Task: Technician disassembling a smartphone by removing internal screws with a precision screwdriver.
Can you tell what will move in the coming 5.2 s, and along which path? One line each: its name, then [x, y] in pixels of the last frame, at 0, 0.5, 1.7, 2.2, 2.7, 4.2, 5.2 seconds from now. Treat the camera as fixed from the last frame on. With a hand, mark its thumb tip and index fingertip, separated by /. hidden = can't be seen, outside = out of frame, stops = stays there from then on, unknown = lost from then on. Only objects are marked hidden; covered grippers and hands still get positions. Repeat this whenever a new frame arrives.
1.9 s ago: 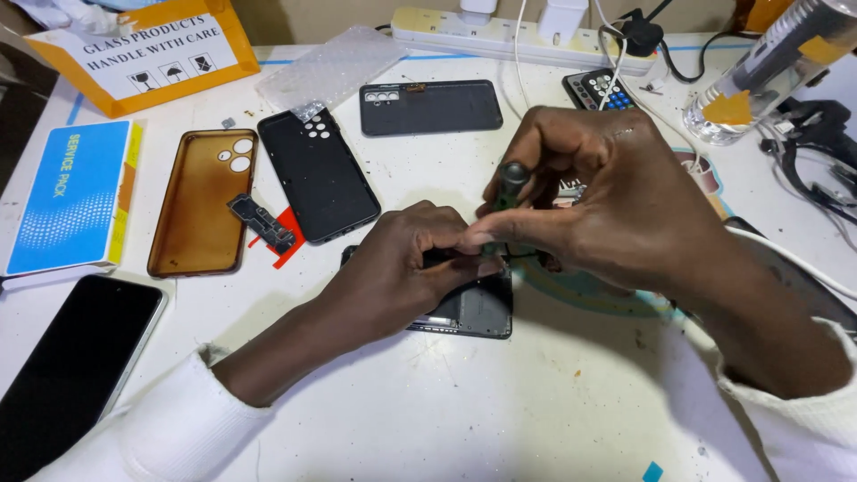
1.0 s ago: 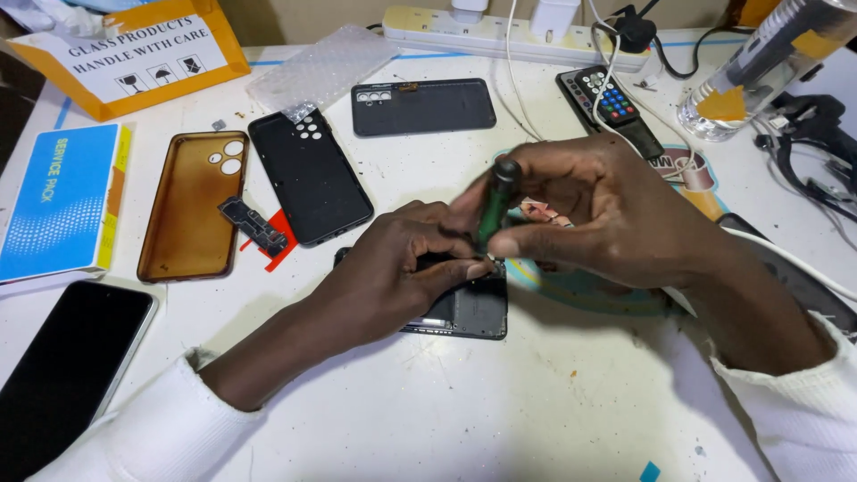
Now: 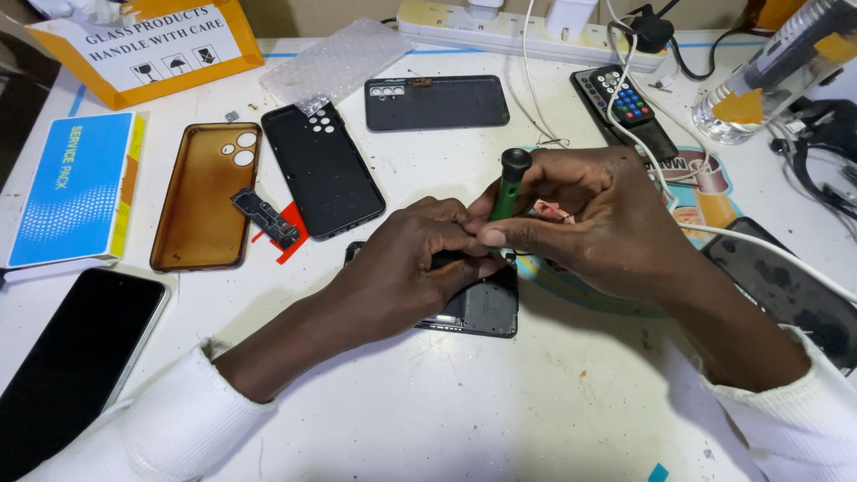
green precision screwdriver: [506, 197] [558, 154] [542, 173] [550, 175] [577, 159] [600, 149] [601, 150]
opened smartphone with exposed internals: [437, 292] [441, 295] [431, 271] stops
black phone case: [323, 170] [323, 170] [323, 170] [325, 169] [306, 161] [322, 174] [234, 166]
left hand: [494, 266]/[502, 277] [481, 354]/[503, 242] [458, 305]/[438, 250] [295, 169]/[273, 140] [257, 140]/[263, 98] [286, 166]/[292, 132] [369, 153]/[373, 152]
right hand: [483, 235]/[494, 230] [524, 175]/[528, 165] [518, 177]/[514, 176] [528, 173]/[528, 173] [566, 149]/[566, 156] [588, 141]/[585, 149] [586, 140]/[586, 149]

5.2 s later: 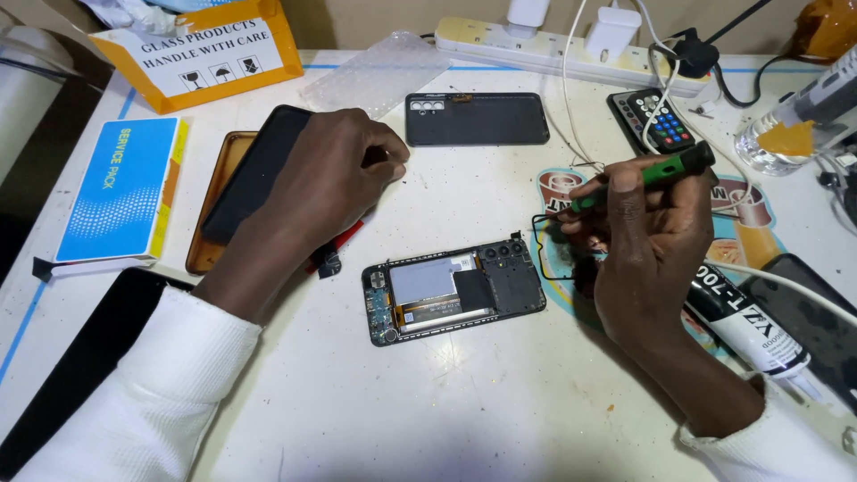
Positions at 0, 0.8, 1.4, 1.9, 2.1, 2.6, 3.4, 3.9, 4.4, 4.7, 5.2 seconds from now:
green precision screwdriver: [643, 179] [659, 196] [657, 200] [653, 200] [650, 199] [646, 202] [574, 248] [567, 251] [552, 253] [532, 251] [524, 264]
left hand: [401, 166]/[405, 165] [504, 224]/[468, 199] [502, 232]/[469, 197] [500, 231]/[470, 197] [498, 230]/[471, 197] [501, 231]/[473, 197] [501, 278]/[507, 244] [495, 265]/[506, 252] [511, 312]/[507, 304] [523, 303]/[504, 307] [521, 305]/[511, 312]
right hand: [627, 169]/[626, 176] [654, 176]/[652, 182] [639, 187]/[638, 185] [634, 187]/[634, 187] [631, 185]/[632, 186] [622, 187]/[622, 187] [546, 252]/[546, 251] [535, 260]/[541, 252] [505, 271]/[539, 252] [518, 293]/[509, 235] [508, 300]/[493, 255]

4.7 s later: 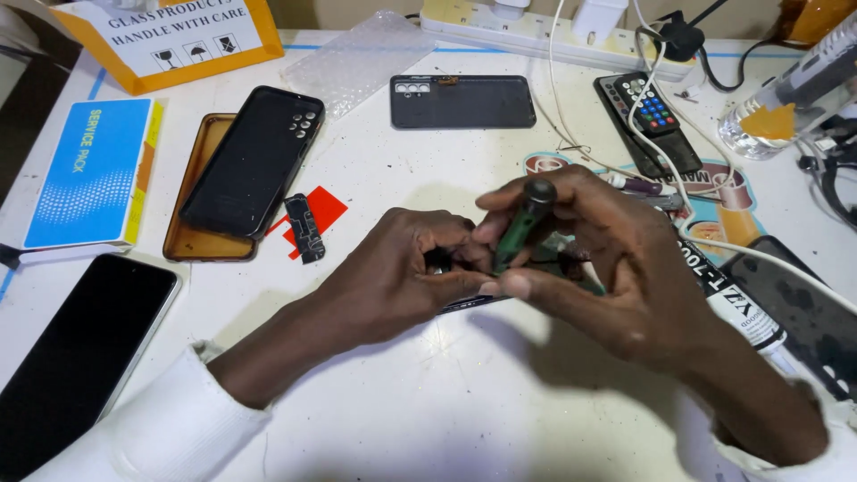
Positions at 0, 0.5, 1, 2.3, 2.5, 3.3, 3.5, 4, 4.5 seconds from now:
green precision screwdriver: [517, 233] [509, 247] [530, 244] [537, 222] [551, 211] [650, 200] [660, 246] [630, 250] [630, 264]
left hand: [508, 287]/[490, 291] [507, 289]/[497, 296] [507, 295]/[501, 299] [262, 189]/[283, 176] [241, 207]/[259, 205] [409, 213]/[412, 213] [453, 247]/[465, 248] [467, 264]/[477, 268] [463, 263]/[471, 258]
right hand: [503, 275]/[495, 217] [493, 283]/[479, 238] [483, 285]/[550, 256] [526, 256]/[529, 232] [544, 235]/[547, 208] [614, 201]/[635, 184] [614, 240]/[634, 222] [586, 243]/[607, 233] [585, 252]/[609, 243]

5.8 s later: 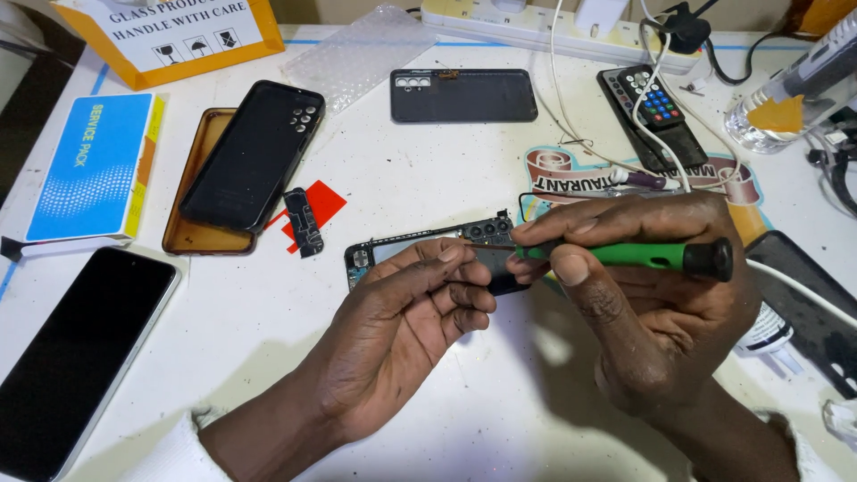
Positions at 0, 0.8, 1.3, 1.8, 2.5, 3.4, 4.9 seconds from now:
green precision screwdriver: [616, 254] [634, 210] [617, 205] [607, 201] [587, 193] [522, 168] [496, 165]
opened smartphone with exposed internals: [437, 266] [443, 266] [439, 264] [443, 265] [448, 274] [446, 280] [447, 281]
left hand: [460, 262]/[465, 257] [486, 289]/[499, 269] [484, 300]/[502, 280] [469, 287]/[461, 228] [483, 309]/[474, 233] [481, 257]/[476, 223] [489, 226]/[485, 236]
right hand: [576, 240]/[598, 236] [585, 218]/[596, 212] [581, 204]/[587, 205] [571, 198]/[577, 199] [558, 189]/[569, 184] [487, 186]/[509, 174] [474, 195]/[478, 143]

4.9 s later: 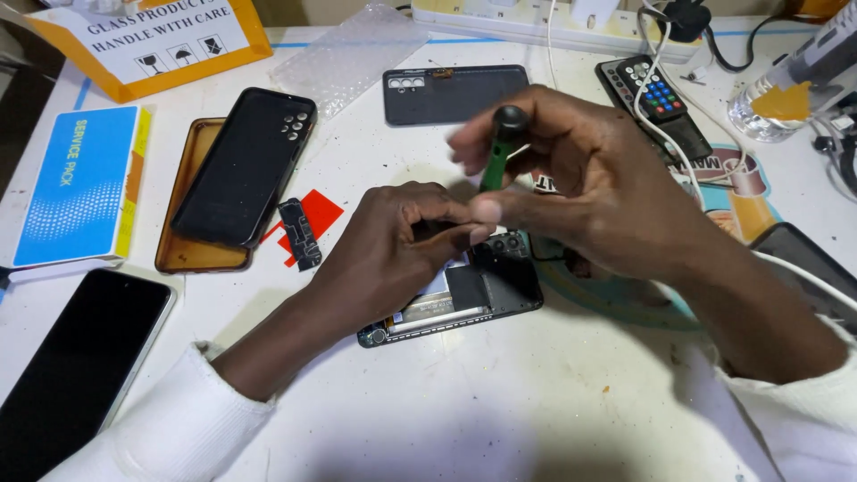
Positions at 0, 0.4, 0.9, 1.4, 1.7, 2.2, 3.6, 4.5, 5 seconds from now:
green precision screwdriver: [495, 167] [504, 169] [490, 170] [501, 178] [578, 178] [596, 170] [604, 171] [610, 166] [586, 156]
black phone case: [245, 167] [245, 167] [245, 167] [245, 167] [245, 167] [365, 108] [423, 178] stops
left hand: [490, 229]/[485, 239] [491, 229]/[494, 228] [486, 228]/[478, 247] [487, 232]/[487, 241] [357, 155]/[323, 92] [365, 172]/[360, 31] [280, 153]/[210, 119] [282, 129]/[238, 92] [355, 95]/[367, 95]
right hand: [474, 201]/[476, 146] [478, 202]/[476, 168] [487, 196]/[481, 172] [489, 208]/[477, 187] [549, 188]/[543, 175] [559, 182]/[568, 164] [577, 180]/[581, 188] [589, 175]/[602, 182] [576, 168]/[577, 184]

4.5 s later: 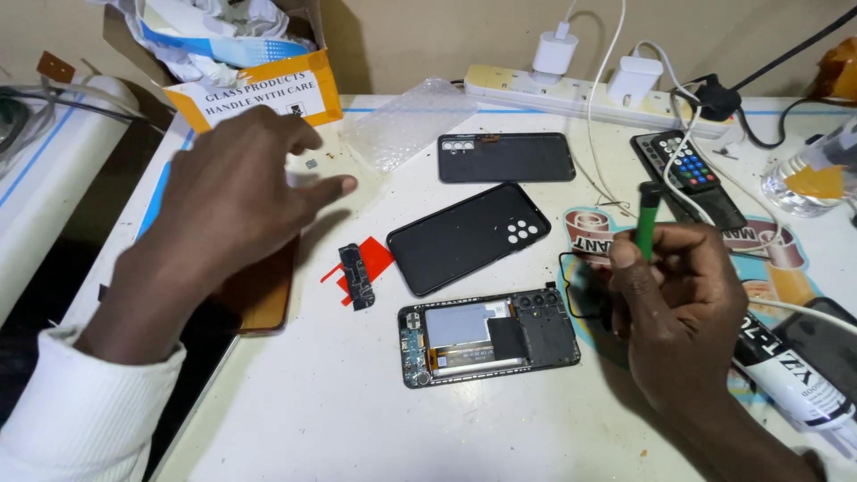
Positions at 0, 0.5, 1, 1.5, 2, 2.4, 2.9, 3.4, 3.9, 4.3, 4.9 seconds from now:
green precision screwdriver: [644, 238] [621, 226] [626, 227] [696, 243] [704, 308] [705, 313] [696, 323] [712, 322] [690, 269] [658, 264] [639, 265]
left hand: [353, 189]/[319, 156] [412, 159]/[422, 159] [416, 150]/[416, 150] [535, 316]/[514, 278] [531, 318]/[521, 278] [519, 300]/[512, 273] [510, 291]/[502, 271] [515, 303]/[518, 281] [562, 388]/[560, 359] [542, 371]/[552, 361] [542, 364]/[544, 370]
right hand: [625, 245]/[636, 251] [612, 237]/[612, 250] [617, 234]/[619, 249] [679, 241]/[679, 249] [676, 294]/[684, 298] [670, 304]/[687, 295] [663, 310]/[683, 299] [682, 312]/[684, 290] [664, 263]/[667, 268] [630, 263]/[634, 267] [608, 262]/[612, 269]

